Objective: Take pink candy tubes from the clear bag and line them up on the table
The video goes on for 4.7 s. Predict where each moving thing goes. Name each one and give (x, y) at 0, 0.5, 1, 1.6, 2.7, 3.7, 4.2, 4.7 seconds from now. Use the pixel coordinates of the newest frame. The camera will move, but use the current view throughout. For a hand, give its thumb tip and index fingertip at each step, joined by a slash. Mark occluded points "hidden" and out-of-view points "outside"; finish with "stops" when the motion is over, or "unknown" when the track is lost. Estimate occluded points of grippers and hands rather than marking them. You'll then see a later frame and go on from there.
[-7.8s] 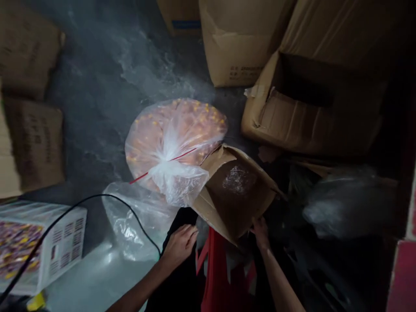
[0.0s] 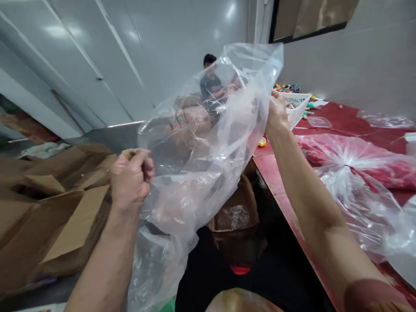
clear plastic liner bag: (205, 156) (220, 195) (236, 183) (237, 214) (224, 221) (224, 192) (229, 190) (227, 188)
left hand: (149, 150)/(146, 155) (197, 183)/(193, 185) (213, 169)/(215, 171) (250, 226)/(256, 229) (193, 212)/(198, 210) (206, 179)/(207, 182) (210, 174)/(209, 177) (206, 178)/(207, 179)
right hand: (255, 93)/(254, 97) (251, 139)/(250, 142) (227, 175)/(222, 172) unknown

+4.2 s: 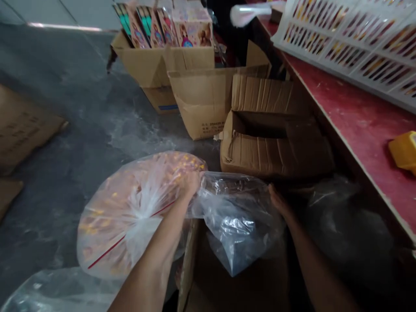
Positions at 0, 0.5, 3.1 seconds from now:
clear plastic liner bag: (235, 217) (235, 222) (224, 286)
left hand: (201, 173)/(199, 177) (191, 191)/(194, 187) outside/(225, 297)
right hand: (271, 184)/(267, 183) (288, 217)/(285, 206) (252, 257)/(251, 244)

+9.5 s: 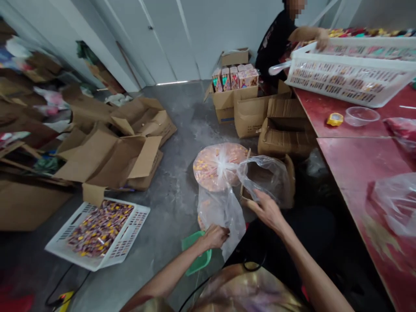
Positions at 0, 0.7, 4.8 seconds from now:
second clear plastic bag: (221, 217) (222, 224) (281, 164)
left hand: (226, 237)/(226, 241) (203, 230)/(200, 233) unknown
right hand: (253, 205)/(253, 197) (250, 200)/(251, 197) (367, 281)/(351, 273)

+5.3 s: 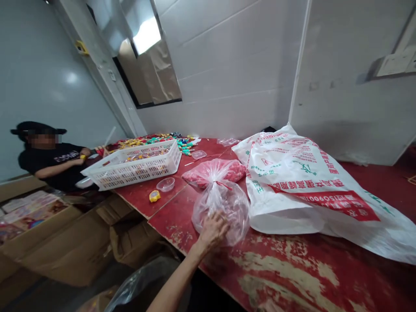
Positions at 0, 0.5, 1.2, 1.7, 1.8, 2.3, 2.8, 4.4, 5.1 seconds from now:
clear bag of pink candy tubes: (216, 186) (212, 188) (211, 192) (214, 195) (214, 196) (213, 194) (213, 194) (209, 197) (201, 189)
red tie string: hidden hidden (214, 191) (203, 199) (203, 202) (210, 198) (205, 198) (215, 201) (209, 195)
left hand: (229, 231)/(229, 225) (219, 194)/(210, 185) (212, 206)/(210, 197) (210, 205)/(211, 199) (210, 204)/(211, 199) (210, 205)/(211, 199) (209, 205)/(211, 199) (213, 204)/(214, 198) unknown

